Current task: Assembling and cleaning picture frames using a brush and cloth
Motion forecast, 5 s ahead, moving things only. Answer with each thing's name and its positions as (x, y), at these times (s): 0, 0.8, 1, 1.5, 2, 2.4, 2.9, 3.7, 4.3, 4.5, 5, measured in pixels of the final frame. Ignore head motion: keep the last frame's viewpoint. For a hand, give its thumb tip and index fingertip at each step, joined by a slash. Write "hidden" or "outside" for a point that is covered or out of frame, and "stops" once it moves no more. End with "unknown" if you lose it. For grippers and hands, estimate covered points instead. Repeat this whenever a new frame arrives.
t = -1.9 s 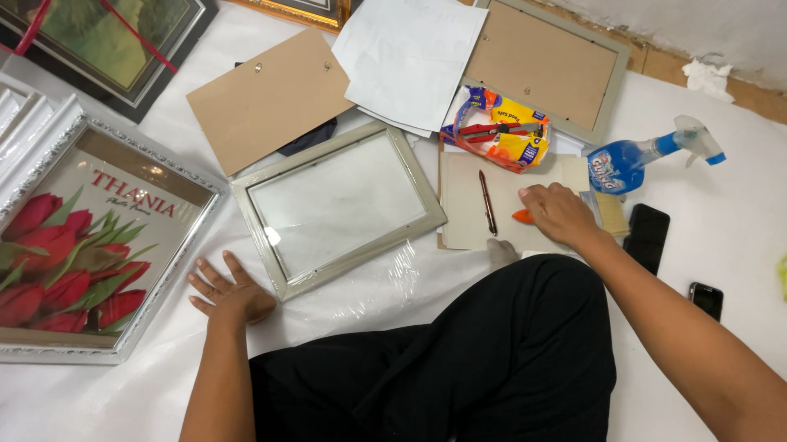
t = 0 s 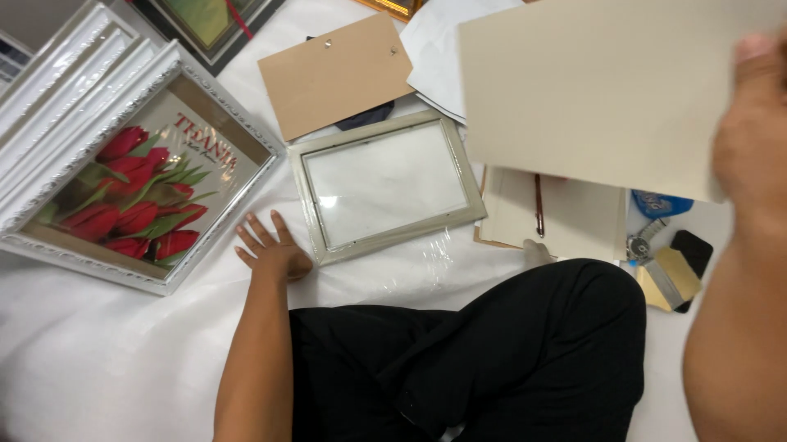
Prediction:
cream paper sheet: (596, 98) (377, 181) (369, 186) stops
left hand: (311, 263)/(270, 216) (311, 192)/(291, 165) (322, 208)/(300, 171) (323, 220)/(302, 174) (318, 224)/(300, 176) (316, 224)/(294, 174) stops
right hand: (776, 44)/(748, 56) (425, 147)/(432, 123) (423, 167)/(426, 146) (424, 185)/(421, 171) (421, 183)/(419, 172) (424, 186)/(422, 170) (425, 186)/(421, 171) (419, 186)/(423, 166) (419, 186)/(423, 165) (419, 186)/(423, 166) (419, 186)/(422, 156)

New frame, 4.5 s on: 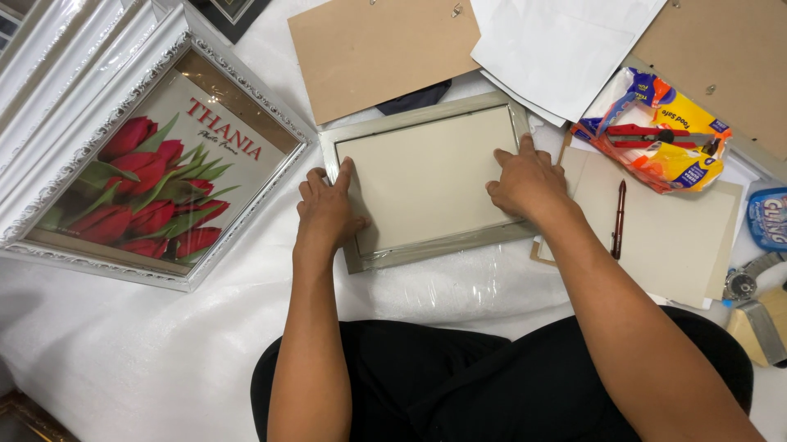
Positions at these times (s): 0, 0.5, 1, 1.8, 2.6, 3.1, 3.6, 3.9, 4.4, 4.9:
clear plastic film: (443, 289) (443, 289) (443, 289) (443, 289) (443, 289) (443, 289) (443, 289) (443, 289) (443, 289) (464, 282)
left hand: (364, 225)/(347, 165) (369, 225)/(344, 160) (368, 227)/(344, 161) (370, 230)/(343, 163) (368, 231)/(343, 163) (369, 230)/(343, 164) (369, 230)/(342, 165) (368, 230)/(342, 164) (384, 241)/(363, 178) (469, 300)/(468, 301)
right hand: (494, 184)/(501, 156) (495, 186)/(503, 143) (504, 192)/(510, 144) (508, 196)/(510, 145) (503, 199)/(510, 144) (505, 197)/(510, 143) (505, 197)/(509, 142) (506, 198)/(508, 143) (498, 189)/(511, 140) (496, 165)/(514, 129)

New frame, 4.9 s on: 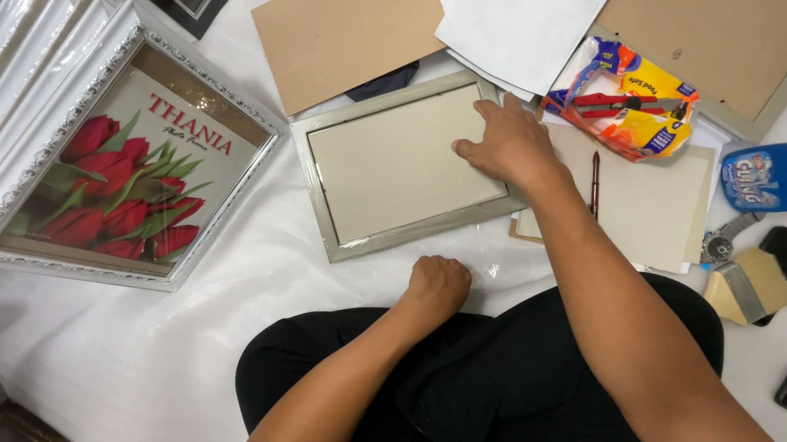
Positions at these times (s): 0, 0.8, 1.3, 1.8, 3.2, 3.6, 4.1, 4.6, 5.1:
clear plastic film: (430, 264) (413, 193) (406, 151) (404, 150) (404, 155) (403, 155) (403, 155) (407, 153) (416, 150)
brown backing board with metal hangers: (349, 42) (349, 42) (349, 42) (349, 42) (349, 42) (349, 42) (349, 42) (349, 42) (360, 9)
left hand: (450, 284)/(449, 285) (443, 242)/(423, 244) (432, 215)/(402, 166) (430, 218)/(395, 168) (394, 218)/(381, 155) (364, 228)/(328, 145) (366, 224)/(331, 150) (371, 180)/(321, 133) (352, 56)/(356, 85)
right hand: (464, 145)/(482, 108) (454, 139)/(458, 142) (454, 165)/(455, 173) (450, 184)/(440, 155) (491, 192)/(490, 185) (491, 189)/(490, 182) (484, 181)/(486, 178) (461, 172)/(461, 152) (451, 181)/(449, 156)

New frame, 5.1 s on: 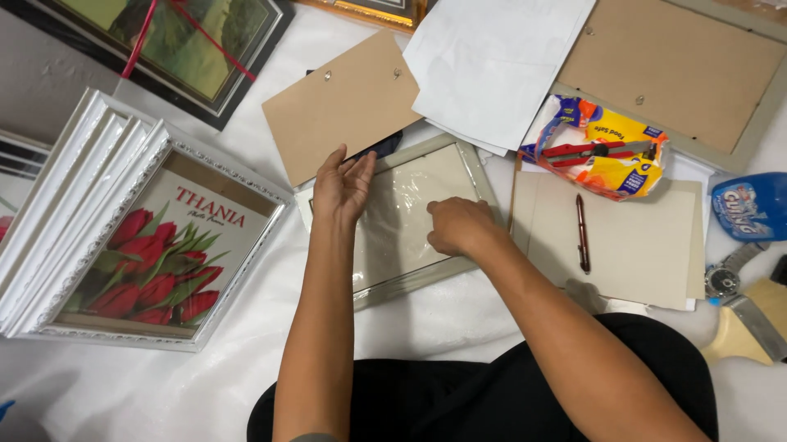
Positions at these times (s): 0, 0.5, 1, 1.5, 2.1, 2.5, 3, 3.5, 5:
clear plastic film: (400, 212) (404, 215) (409, 265) hidden hidden hidden hidden (332, 202) (332, 202)
brown backing board with metal hangers: (343, 107) (341, 104) (347, 169) (384, 267) (396, 287) (400, 316) (392, 320) (380, 325) (385, 248)
left hand: (338, 144)/(348, 163) (319, 125)/(329, 140) (317, 232)/(330, 259) (361, 315)/(368, 325) (373, 322)/(382, 327) (379, 348)/(388, 352) (378, 348)/(382, 346) (369, 356)/(371, 352) (376, 284)/(393, 289)
right hand: (436, 235)/(435, 212) (432, 227)/(431, 213) (448, 208)/(451, 187) (520, 263)/(500, 243) (533, 349)/(513, 321) (547, 367)/(522, 338) (544, 379)/(524, 346) (534, 329)/(516, 305) (410, 305)/(378, 251)

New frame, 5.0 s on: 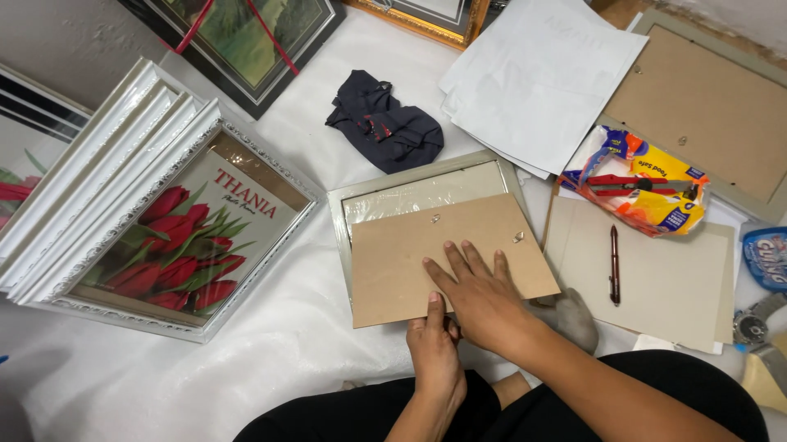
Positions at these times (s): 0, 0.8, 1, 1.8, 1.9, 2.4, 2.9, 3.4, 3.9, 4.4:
brown backing board with metal hangers: (448, 259) (446, 254) (451, 255) (447, 245) (446, 244) (441, 240) stops
left hand: (433, 295)/(449, 303) (499, 365)/(477, 342) (428, 330)/(442, 273) (417, 304)/(427, 265) (417, 303)/(427, 265) (416, 302)/(426, 265) (419, 303)/(423, 264) (381, 284)/(357, 259) (369, 283)/(352, 266) (361, 280)/(356, 270)
right hand: (459, 321)/(432, 261) (477, 325)/(431, 255) (476, 306)/(441, 259) (474, 298)/(447, 255) (477, 297)/(450, 255) (478, 290)/(449, 254) (473, 293)/(448, 255) (528, 260)/(530, 252) (523, 258)/(525, 249) (526, 255)/(521, 247)

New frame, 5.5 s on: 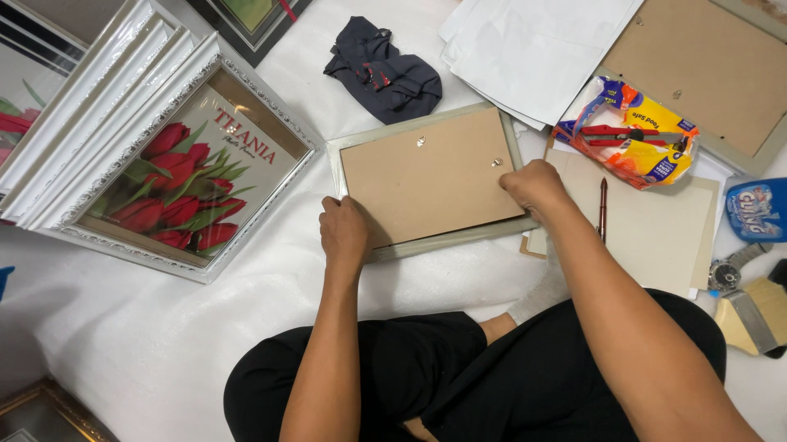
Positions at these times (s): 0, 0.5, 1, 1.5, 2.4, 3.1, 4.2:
clear plastic film: hidden hidden (421, 200) (451, 227) hidden hidden hidden
brown backing board with metal hangers: (430, 177) (442, 155) (463, 112) (431, 152) (431, 187) stops
left hand: (351, 220)/(352, 212) (386, 209)/(384, 204) (456, 246)/(445, 215) (316, 169)/(343, 174) (357, 192)/(356, 181) (360, 185)/(352, 172) (359, 210)/(358, 190)
right hand: (505, 187)/(520, 181) (520, 140)/(516, 143) (564, 117)/(581, 97) (534, 130)/(536, 111) (511, 176)/(514, 164) (511, 187)/(527, 168) (513, 190)/(533, 170)

